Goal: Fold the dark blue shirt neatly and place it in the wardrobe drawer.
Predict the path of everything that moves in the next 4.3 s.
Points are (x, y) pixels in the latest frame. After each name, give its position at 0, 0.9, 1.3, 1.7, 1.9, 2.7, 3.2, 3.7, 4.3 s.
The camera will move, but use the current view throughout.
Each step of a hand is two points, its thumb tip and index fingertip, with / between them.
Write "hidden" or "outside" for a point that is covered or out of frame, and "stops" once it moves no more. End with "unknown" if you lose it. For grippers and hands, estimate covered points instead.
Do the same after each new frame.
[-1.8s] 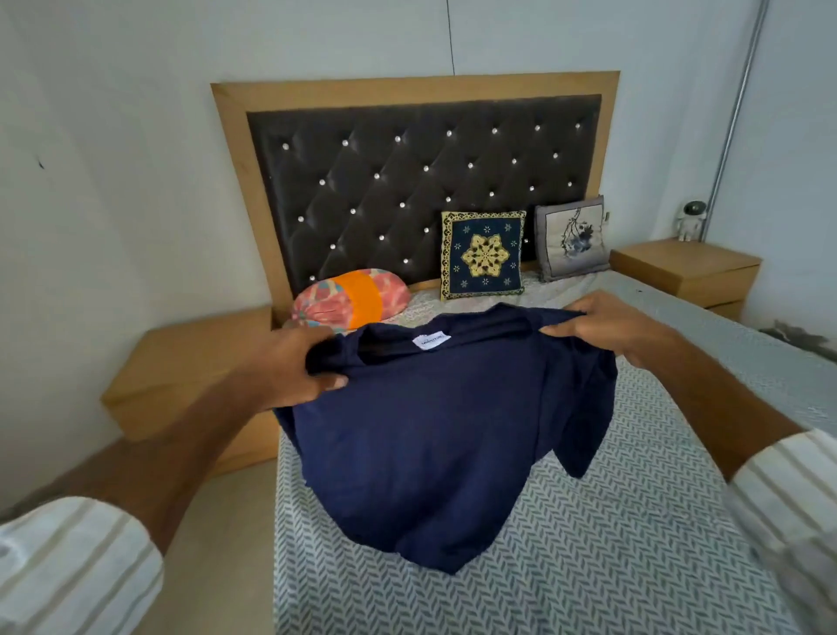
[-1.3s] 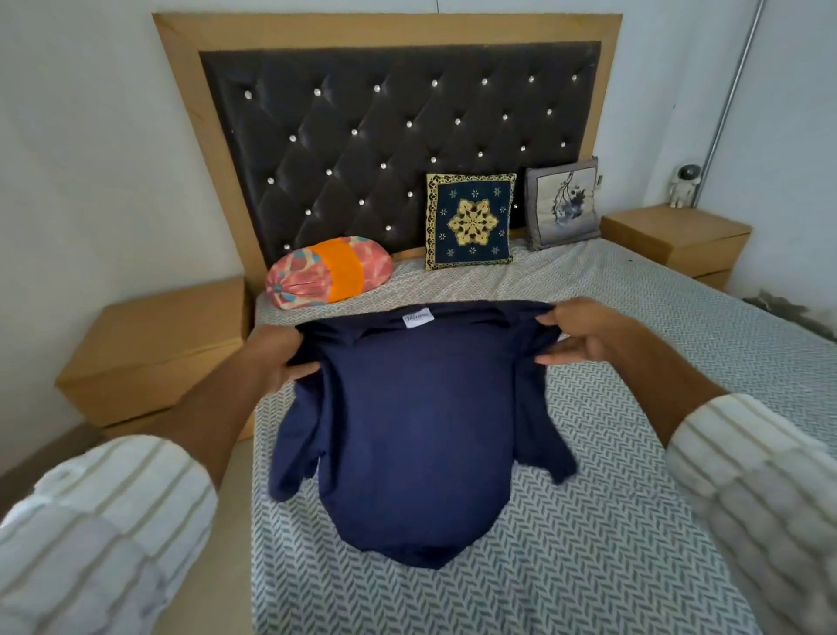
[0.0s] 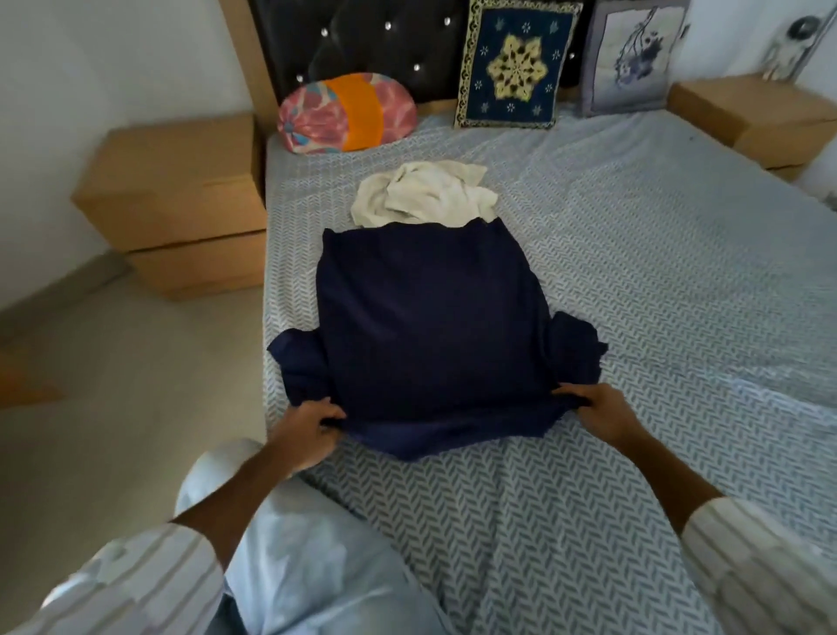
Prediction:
dark blue T-shirt: (432, 334) (434, 360) (434, 369) (434, 364) (431, 359) (436, 351) (439, 339) (477, 315) (467, 348)
left hand: (334, 436)/(347, 426) (399, 496)/(404, 494) (420, 526)/(409, 522) (432, 516)/(423, 508) (475, 497)/(468, 489) (530, 495)/(525, 502) (567, 384)/(565, 385) (619, 349)/(615, 348) (480, 381)/(473, 362)
right hand: (576, 415)/(554, 398) (526, 484)/(517, 468) (533, 498)/(520, 481) (549, 462)/(542, 454) (582, 407)/(589, 398) (639, 406)/(646, 409) (645, 401)/(641, 399) (663, 394)/(663, 400) (667, 398)/(680, 405)

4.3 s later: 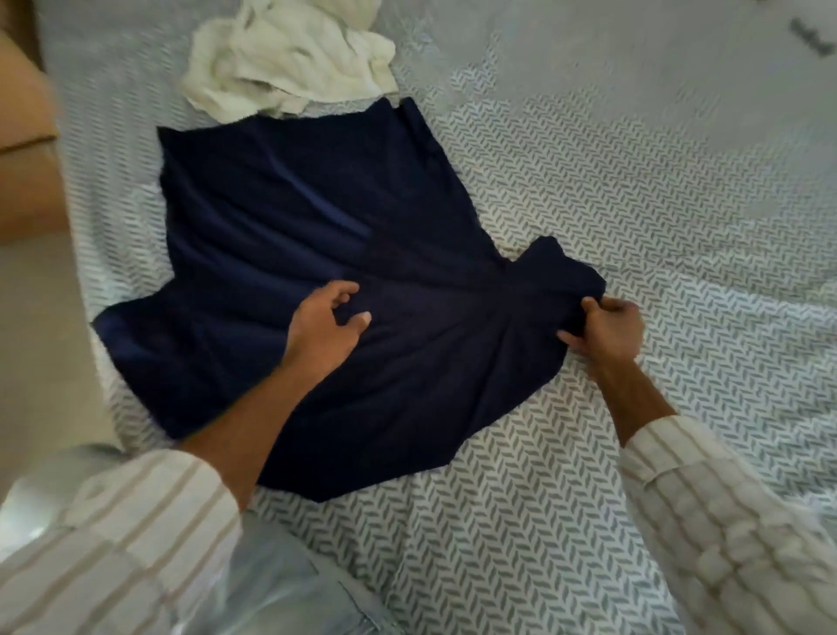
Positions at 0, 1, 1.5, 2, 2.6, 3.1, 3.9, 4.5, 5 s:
dark blue T-shirt: (353, 268) (279, 308) (289, 304) (291, 292) (278, 312) (272, 297) (270, 298) (280, 280) (326, 295)
left hand: (362, 318)/(353, 292) (88, 401)/(93, 414) (84, 407)/(17, 411) (153, 372)/(144, 339) (170, 334)/(143, 350) (168, 327)/(144, 347) (162, 327)/(142, 347) (153, 326)/(128, 347) (272, 208)/(270, 199)
right hand: (585, 301)/(600, 305) (187, 475)/(179, 472) (158, 398)/(148, 397) (180, 320)/(165, 316) (143, 201)/(150, 208) (140, 138)/(141, 146) (136, 134)/(149, 128) (296, 168)/(297, 168) (450, 156)/(452, 164)

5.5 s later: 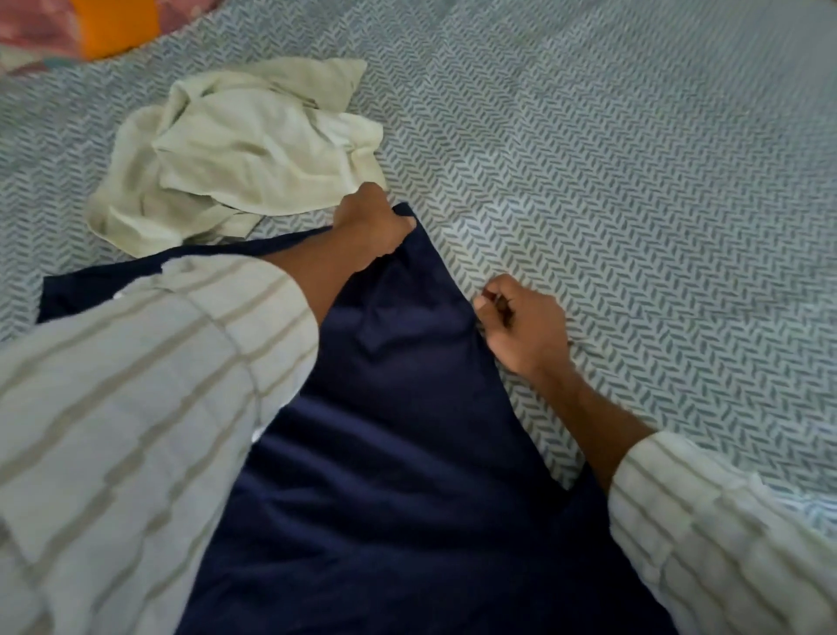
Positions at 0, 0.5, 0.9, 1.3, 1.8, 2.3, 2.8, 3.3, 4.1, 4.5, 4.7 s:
dark blue T-shirt: (353, 458) (359, 450) (368, 453) (363, 454) (352, 456) (292, 492) (293, 530) (287, 599) outside outside outside
left hand: (416, 217)/(389, 218) (440, 180)/(434, 190) (430, 188)/(432, 191) (422, 165)/(419, 167) (453, 206)/(444, 182) (435, 516)/(424, 409) outside outside outside outside outside
right hand: (482, 296)/(489, 297) (474, 301)/(489, 314) (466, 318)/(489, 319) (498, 305)/(499, 317) (489, 312)/(505, 325) (491, 351)/(497, 339) (621, 504)/(708, 479) (734, 611)/(743, 614) outside outside outside

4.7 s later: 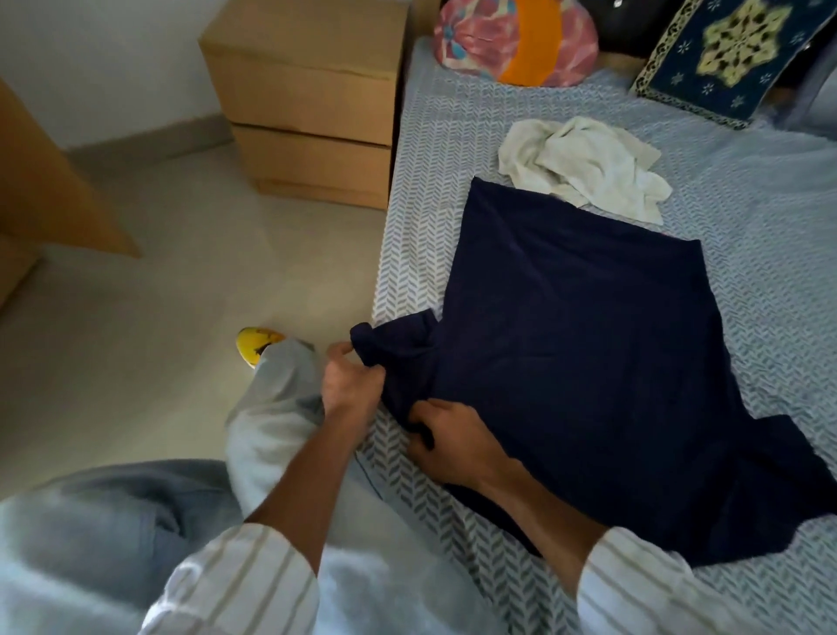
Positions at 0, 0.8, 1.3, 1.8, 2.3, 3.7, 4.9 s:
dark blue T-shirt: (582, 360) (561, 356) (538, 348) (591, 355) (608, 359) (620, 390) (628, 390)
left hand: (379, 366)/(355, 350) (455, 332)/(443, 312) (460, 323)/(440, 329) (563, 329)/(543, 330) (583, 365)/(563, 365) (592, 411)/(566, 391) (536, 489)/(542, 409)
right hand: (415, 439)/(416, 426) (486, 245)/(480, 251) (462, 190)/(476, 192) (560, 198)/(563, 199) (581, 216)/(586, 226) (572, 334)/(575, 295) (689, 447)/(686, 445)

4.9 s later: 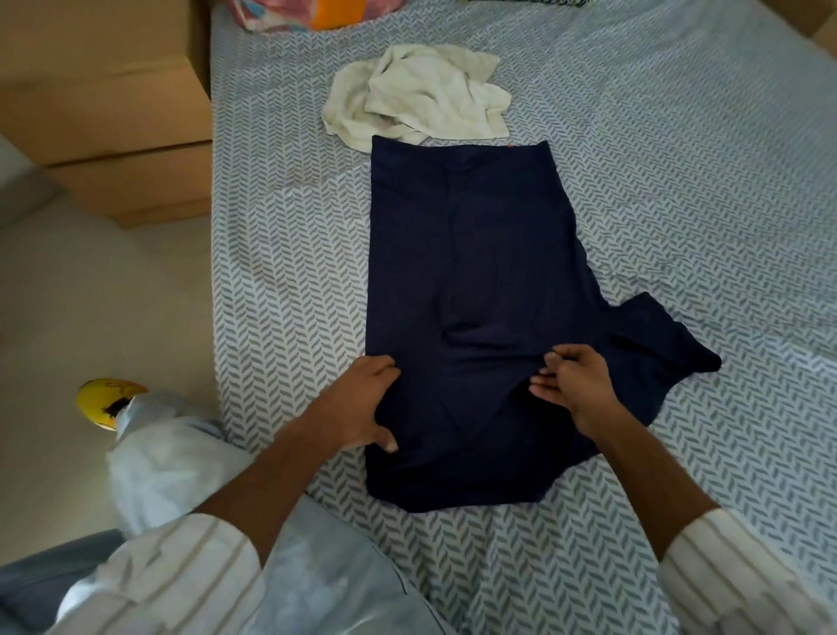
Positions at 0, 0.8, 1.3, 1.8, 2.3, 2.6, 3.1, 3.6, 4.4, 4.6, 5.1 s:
dark blue T-shirt: (477, 321) (472, 318) (471, 319) (468, 322) (478, 318) (485, 317) (473, 328) (436, 282) (436, 292) (438, 295) (445, 322)
left hand: (403, 449)/(402, 368) (421, 460)/(425, 407) (448, 393)/(446, 359) (453, 326)/(460, 331) (563, 232)/(565, 230) (567, 177)/(541, 156) (513, 160)/(505, 155) (426, 160)/(432, 155) (438, 162)/(427, 126) (432, 199)/(442, 178) (416, 362)/(426, 341)
right hand: (548, 356)/(549, 354) (479, 379)/(514, 336) (521, 344)/(535, 322) (593, 305)/(602, 304) (591, 310)/(599, 309) (591, 312)/(597, 311) (584, 310)/(589, 309) (448, 311)/(447, 308) (447, 314)/(449, 309) (445, 315)/(448, 308) (527, 301)/(558, 293)

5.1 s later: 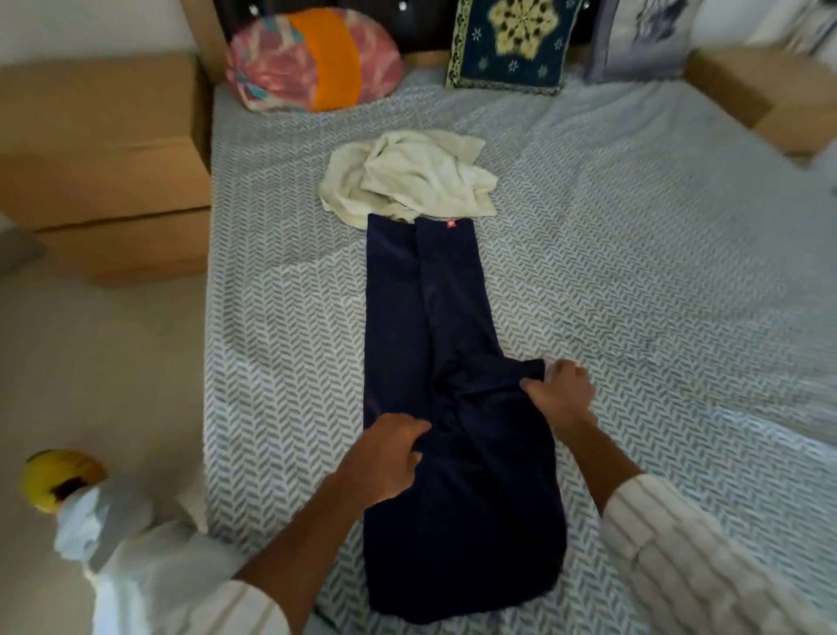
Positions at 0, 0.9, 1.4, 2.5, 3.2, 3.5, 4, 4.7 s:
dark blue T-shirt: (442, 399) (439, 405) (443, 410) (443, 408) (442, 406) (446, 413) (452, 425) (449, 424)
left hand: (416, 452)/(426, 427) (391, 477)/(395, 455) (390, 477)/(391, 463) (380, 472)/(388, 488) (394, 524)/(349, 530) (420, 572)/(378, 560) (358, 581)/(360, 562) (428, 500)/(395, 486)
right hand: (523, 381)/(553, 371) (487, 512)/(487, 441) (517, 537)/(505, 508) (428, 411)/(418, 387) (468, 500)/(482, 425) (542, 511)/(551, 487) (563, 555)/(555, 535) (559, 546)/(541, 516)

